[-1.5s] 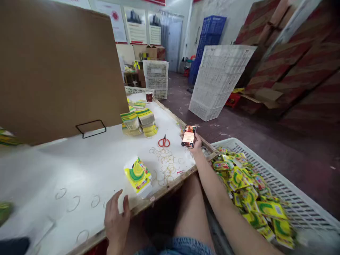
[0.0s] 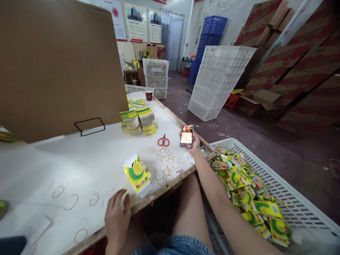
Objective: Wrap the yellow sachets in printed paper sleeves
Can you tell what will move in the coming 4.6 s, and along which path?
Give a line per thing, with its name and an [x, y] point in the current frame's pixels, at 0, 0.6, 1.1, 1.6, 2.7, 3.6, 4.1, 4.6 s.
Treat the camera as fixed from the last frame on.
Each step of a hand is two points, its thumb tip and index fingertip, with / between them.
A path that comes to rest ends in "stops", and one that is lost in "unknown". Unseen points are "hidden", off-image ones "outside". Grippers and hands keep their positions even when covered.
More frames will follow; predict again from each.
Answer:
smartphone in pink case: [186, 136] [186, 136] [187, 138] hidden [174, 137] [178, 143] stops
yellow printed paper sleeve: [137, 174] [137, 174] [137, 174] [137, 174] [137, 174] [137, 171] [157, 166] [162, 183]
left hand: [127, 196]/[126, 190] [128, 196]/[127, 190] [128, 196]/[127, 190] [127, 196]/[127, 190] [127, 197]/[125, 192] [144, 193]/[141, 179] outside [138, 214]/[140, 184]

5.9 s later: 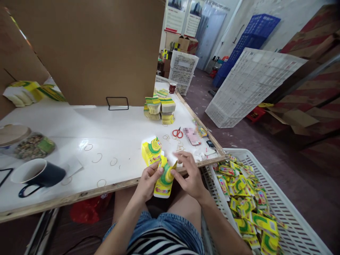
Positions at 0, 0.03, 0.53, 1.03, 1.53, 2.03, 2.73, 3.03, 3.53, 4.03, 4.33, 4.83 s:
yellow printed paper sleeve: [165, 178] [165, 177] [174, 172] [178, 179] [177, 179] [176, 180] hidden hidden hidden hidden hidden hidden
yellow printed paper sleeve: [152, 149] [152, 149] [152, 149] [152, 149] [152, 149] [152, 149] [156, 146] [158, 142] [169, 166] [174, 173] [174, 182] [169, 179]
left hand: [165, 169]/[168, 162] [165, 168]/[167, 162] [172, 174]/[168, 157] [176, 180]/[172, 161] [175, 177]/[177, 164] [175, 174]/[175, 163] [160, 164]/[161, 156] [161, 162]/[160, 153] [170, 172]/[173, 162] [174, 176]/[178, 164] [173, 177]/[180, 168] [174, 174]/[179, 166]
right hand: [173, 170]/[172, 157] [174, 169]/[175, 155] [180, 170]/[180, 159] [183, 167]/[180, 160] [181, 172]/[179, 164] [180, 172]/[180, 165] [176, 156]/[178, 152] [165, 149]/[166, 147] [175, 168]/[176, 164] [180, 170]/[180, 168] [177, 173]/[175, 161] [176, 175]/[174, 169]

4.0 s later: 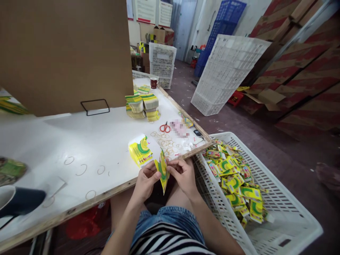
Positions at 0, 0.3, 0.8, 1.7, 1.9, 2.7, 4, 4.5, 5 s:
yellow printed paper sleeve: [163, 170] [162, 179] [158, 177] [168, 171] [169, 182] [173, 174] hidden hidden hidden
yellow printed paper sleeve: [140, 150] [140, 150] [140, 150] [140, 150] [140, 150] [140, 150] [140, 150] [140, 149] [143, 161]
left hand: [161, 174]/[165, 161] [160, 175]/[167, 164] [160, 172]/[166, 163] [164, 173]/[161, 157] [166, 177]/[164, 167] [169, 173]/[163, 157] [165, 164]/[163, 152] [153, 163]/[151, 154] [142, 160]/[146, 151]
right hand: [168, 166]/[168, 164] [164, 171]/[161, 159] [163, 172]/[161, 167] [172, 166]/[170, 159] [173, 169]/[170, 170] [176, 160]/[173, 155] [215, 157]/[217, 158] [152, 152]/[152, 148] [158, 159]/[160, 155]

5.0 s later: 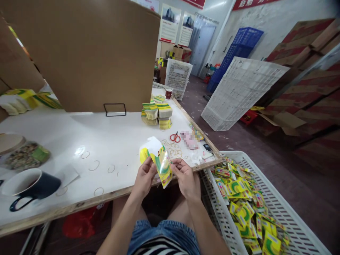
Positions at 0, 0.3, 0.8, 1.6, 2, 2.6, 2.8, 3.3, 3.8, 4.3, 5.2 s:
yellow printed paper sleeve: [162, 164] [167, 170] [167, 177] [169, 181] [174, 174] [184, 191] [189, 189] [186, 182] [184, 185] hidden hidden
yellow printed paper sleeve: hidden [152, 155] [152, 155] [152, 155] [152, 155] [152, 155] [152, 155] [152, 155] [152, 155] [152, 152] [160, 156]
left hand: [156, 164]/[159, 156] [165, 172]/[168, 159] [164, 170]/[170, 163] [167, 170]/[170, 168] [173, 178]/[165, 161] [182, 196]/[179, 174] [185, 192]/[179, 176] [181, 181]/[180, 167] [182, 181]/[179, 166] [166, 169]/[166, 157] [153, 162]/[151, 156]
right hand: [170, 165]/[172, 162] [169, 172]/[170, 167] [176, 170]/[177, 166] [173, 171]/[173, 169] [178, 172]/[181, 162] [188, 177]/[184, 179] [189, 175]/[186, 175] [187, 176]/[183, 169] [182, 174]/[181, 169] [220, 169]/[224, 167] [167, 161]/[168, 157]

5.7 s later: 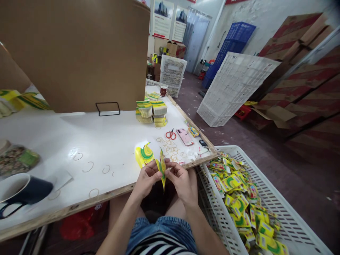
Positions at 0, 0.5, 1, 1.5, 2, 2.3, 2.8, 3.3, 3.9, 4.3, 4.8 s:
yellow printed paper sleeve: [162, 169] [165, 178] [161, 178] [166, 176] [173, 178] [174, 180] [174, 175] [174, 179] [173, 178] [173, 177] hidden
left hand: [162, 174]/[167, 161] [163, 174]/[171, 166] [163, 172]/[169, 167] [164, 167]/[166, 163] [171, 180]/[169, 165] [173, 181]/[167, 161] [172, 176]/[173, 163] [174, 177]/[172, 164] [173, 175]/[171, 161] [173, 174]/[170, 162] [158, 167]/[157, 155]
right hand: [164, 171]/[164, 165] [171, 169]/[170, 157] [170, 170]/[166, 168] [171, 169]/[172, 169] [179, 170]/[177, 166] [179, 167]/[178, 163] [176, 172]/[177, 163] [175, 175]/[174, 166] [176, 173]/[176, 163] [178, 170]/[177, 162] [207, 163]/[208, 160]

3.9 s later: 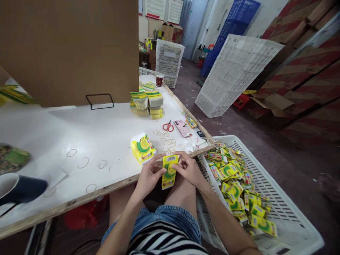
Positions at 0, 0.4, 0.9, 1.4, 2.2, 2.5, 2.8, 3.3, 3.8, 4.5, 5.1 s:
yellow printed paper sleeve: [143, 147] [143, 147] [142, 146] [146, 144] [154, 164] [154, 172] [151, 174] [154, 175] [161, 172] [165, 165] [166, 180]
left hand: [169, 169]/[167, 155] [170, 168]/[167, 156] [154, 161]/[152, 150] [151, 163]/[148, 151] [156, 171]/[160, 157] [152, 168]/[162, 163] [150, 169]/[161, 162] [156, 168]/[161, 158] [161, 163]/[162, 157] [161, 166]/[155, 152] [163, 178]/[160, 159]
right hand: [173, 166]/[172, 157] [174, 163]/[174, 155] [204, 155]/[205, 152] [155, 149]/[156, 148] [158, 165]/[159, 160] [161, 166]/[159, 157] [161, 166]/[156, 158] [163, 164]/[161, 154] [165, 162]/[164, 161] [171, 163]/[173, 151] [170, 166]/[169, 164]

